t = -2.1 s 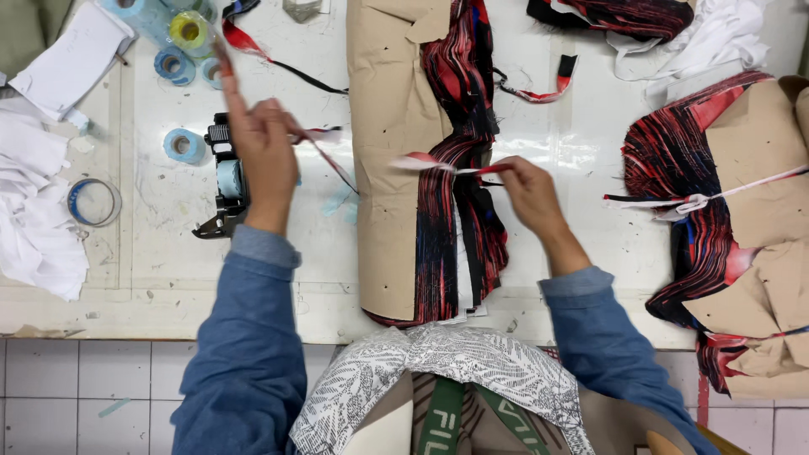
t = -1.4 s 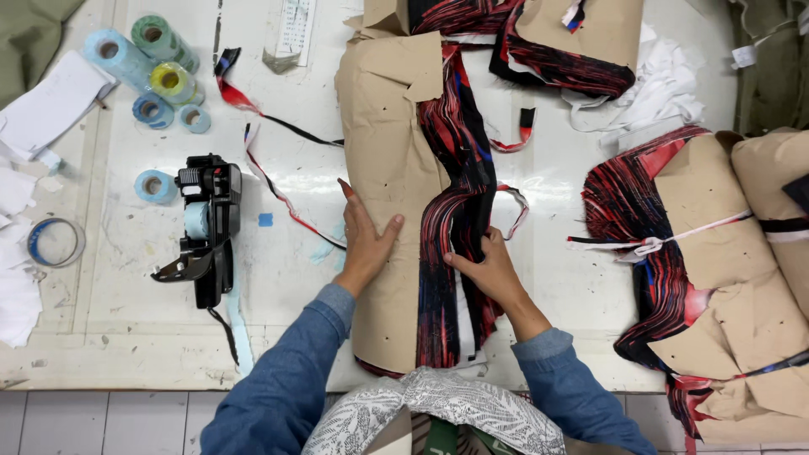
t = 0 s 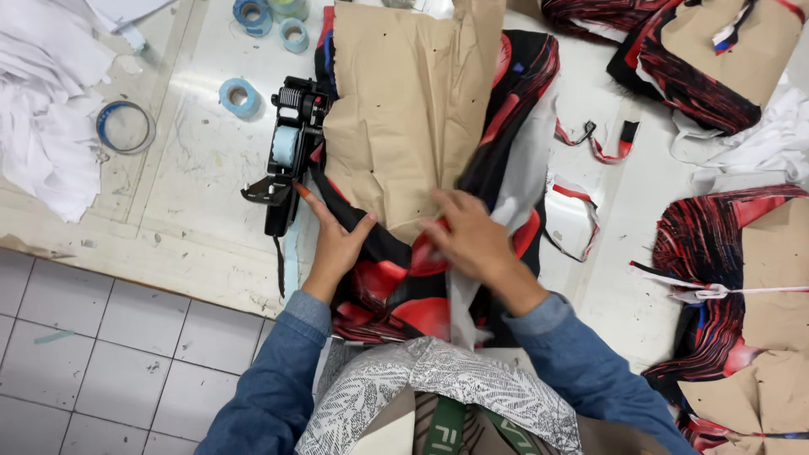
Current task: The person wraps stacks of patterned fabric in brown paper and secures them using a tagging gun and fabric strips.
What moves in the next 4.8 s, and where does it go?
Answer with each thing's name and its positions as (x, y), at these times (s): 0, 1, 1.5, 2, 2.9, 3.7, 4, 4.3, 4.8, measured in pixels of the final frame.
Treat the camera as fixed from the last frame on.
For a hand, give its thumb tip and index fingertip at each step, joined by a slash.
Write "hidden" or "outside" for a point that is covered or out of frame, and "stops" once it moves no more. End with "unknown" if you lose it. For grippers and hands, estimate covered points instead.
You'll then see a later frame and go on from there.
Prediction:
red and black fabric stack with paper sheets: (430, 177) (445, 195) (440, 190) (441, 183) (440, 212) (611, 259) (642, 204) (467, 233) (489, 209)
left hand: (375, 220)/(304, 192) (449, 247)/(442, 201) (451, 254)/(463, 192) (457, 157)/(445, 104) (432, 321)/(441, 298) (567, 377)/(564, 325) (556, 318)/(542, 279) (454, 311)/(449, 309) (393, 362)/(377, 354)
right hand: (427, 230)/(437, 203) (532, 201)/(553, 194) (506, 176)/(520, 169) (500, 182)/(503, 174) (516, 162)/(505, 157) unknown

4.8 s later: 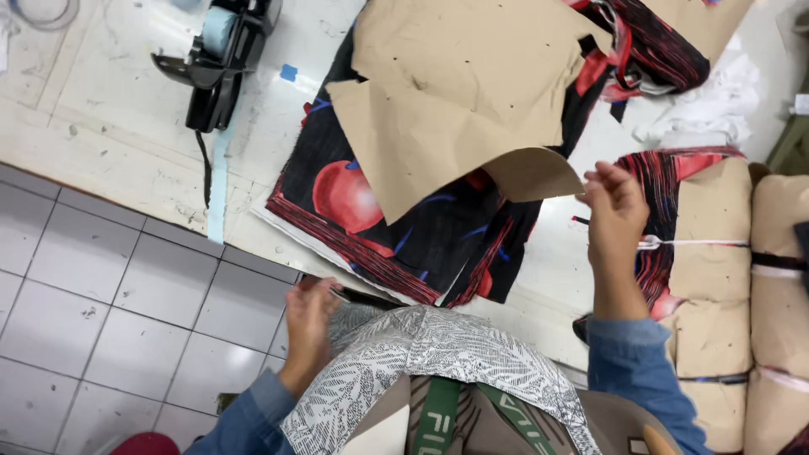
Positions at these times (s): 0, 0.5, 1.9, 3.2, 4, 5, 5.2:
red and black fabric stack with paper sheets: (442, 133) (446, 136) (422, 99) (433, 108) (450, 133) (452, 120) (450, 114)
left hand: (328, 280)/(314, 274) (341, 213)/(289, 157) outside (344, 163)/(361, 96) (405, 241)/(437, 198) outside unknown
right hand: (586, 189)/(594, 170) (462, 253)/(483, 241) outside (407, 303)/(396, 292) (444, 291)/(461, 288) (453, 220)/(464, 193) (504, 159)/(492, 111)

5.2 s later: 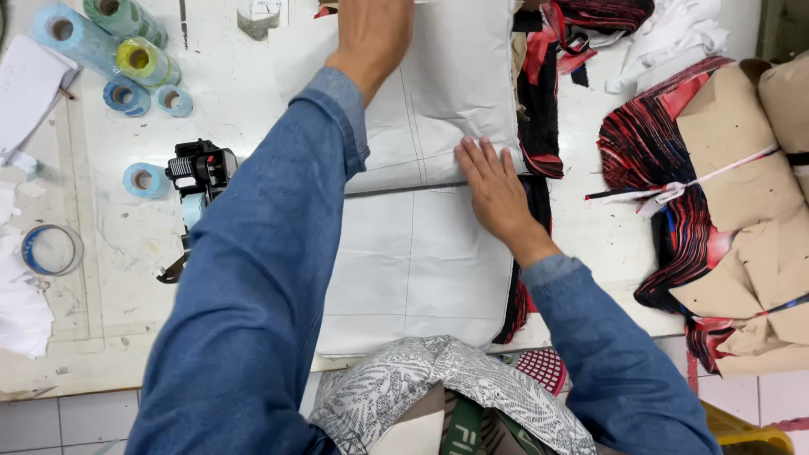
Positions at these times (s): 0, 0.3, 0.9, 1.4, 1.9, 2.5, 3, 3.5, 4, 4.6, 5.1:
red and black fabric stack with paper sheets: (423, 183) (414, 180) (427, 143) (428, 188) (433, 196) (425, 203) (423, 183) (427, 163) (427, 170) (412, 176) (408, 187)
small white paper tag: hidden (442, 184) (475, 164) (611, 228) stops
right hand: (493, 194)/(461, 159) (493, 170)/(463, 130) (485, 165)/(483, 179) (564, 270)/(579, 258) (494, 313)/(506, 309) (406, 252)/(397, 235) (438, 181)/(431, 131) (466, 115)/(471, 78) (534, 288)/(544, 285) (490, 254)/(490, 237) (430, 238)/(429, 219)

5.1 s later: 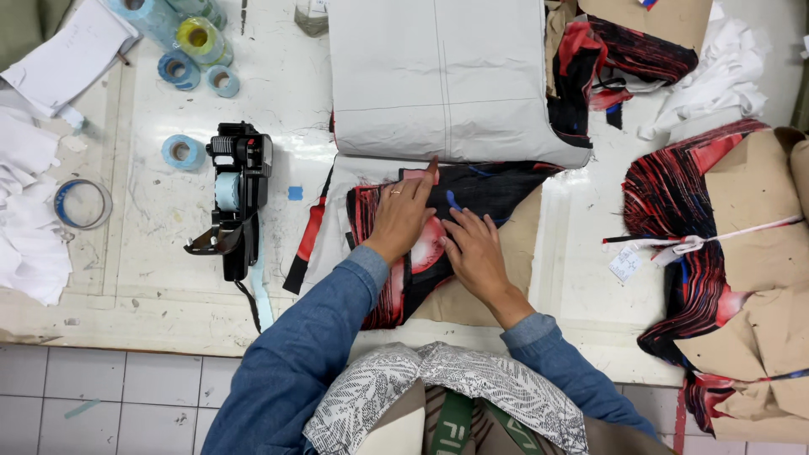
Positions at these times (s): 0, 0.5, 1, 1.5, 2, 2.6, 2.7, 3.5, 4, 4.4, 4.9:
black tagging gun: (235, 198) (235, 198) (235, 198) (268, 247) outside (626, 446) outside outside (614, 454) (614, 447) (614, 442)
left hand: (433, 217)/(433, 181) (420, 196)/(422, 154) (243, 311)/(192, 300) (170, 310)/(158, 296) (484, 384)/(514, 371) (614, 414)/(611, 433) (619, 421)/(609, 442) (602, 437)/(591, 451) (598, 429)/(586, 445) (595, 425)/(582, 440) (596, 422)/(583, 436)
right hand: (443, 246)/(445, 228) (433, 247)/(429, 226) (304, 265)/(307, 237) (289, 316)/(292, 305) outside/(555, 432) outside outside outside outside outside outside

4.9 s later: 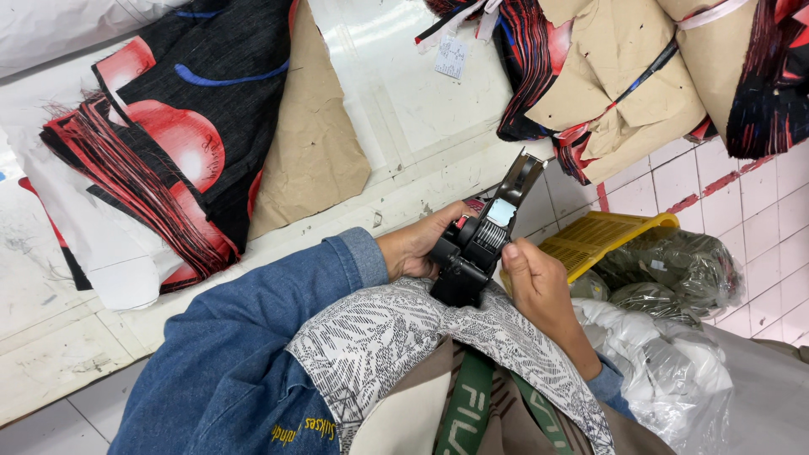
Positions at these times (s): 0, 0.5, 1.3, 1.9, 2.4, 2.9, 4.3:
black tagging gun: (482, 236) (483, 237) (486, 242) (484, 239) (484, 236) (480, 238) (360, 230)
left hand: (477, 227)/(475, 246) (479, 223)/(476, 244) (480, 225)/(478, 245) (480, 225)/(479, 244) (477, 221)/(477, 242) (475, 220)/(474, 241) (256, 173)/(220, 127)
right hand: (514, 252)/(510, 280) (513, 250)/(506, 285) (518, 257)/(505, 284) (522, 252)/(510, 283) (527, 249)/(506, 276) (507, 256)/(501, 277) (416, 240)/(418, 222)

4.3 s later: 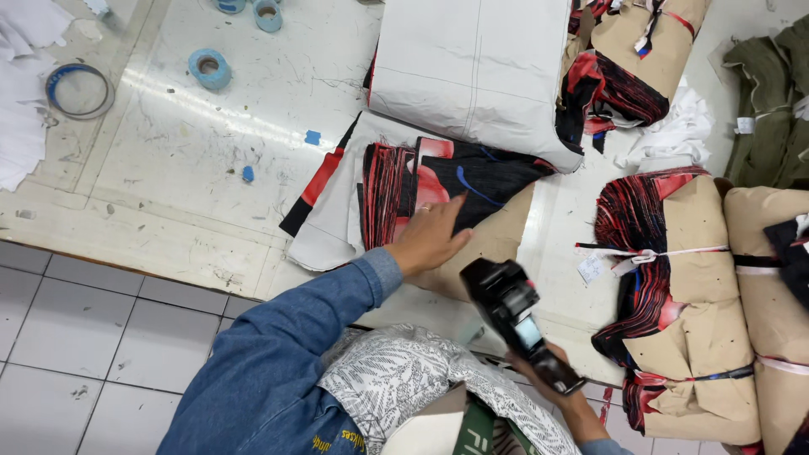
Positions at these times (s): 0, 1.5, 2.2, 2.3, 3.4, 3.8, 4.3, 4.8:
red and black fabric stack with paper sheets: (449, 152) (451, 164) (450, 169) (451, 165) (452, 168) (448, 174) stops
black tagging gun: (518, 322) (588, 256) (551, 250) (516, 250) (566, 252) (526, 255) (511, 256) (503, 258)
left hand: (473, 242)/(469, 204) (514, 272)/(506, 268) (486, 229)/(471, 208) (454, 220)/(444, 200) (477, 239)/(478, 231) (456, 228)/(450, 204) (450, 227)/(443, 210) (438, 227)/(431, 207)
right hand: (511, 362)/(517, 351) (569, 293)/(569, 302) (534, 279)/(543, 282) (520, 289)/(528, 289) (545, 290)/(544, 293) (525, 294)/(530, 296) (514, 300)/(520, 295) (509, 298)/(519, 292)

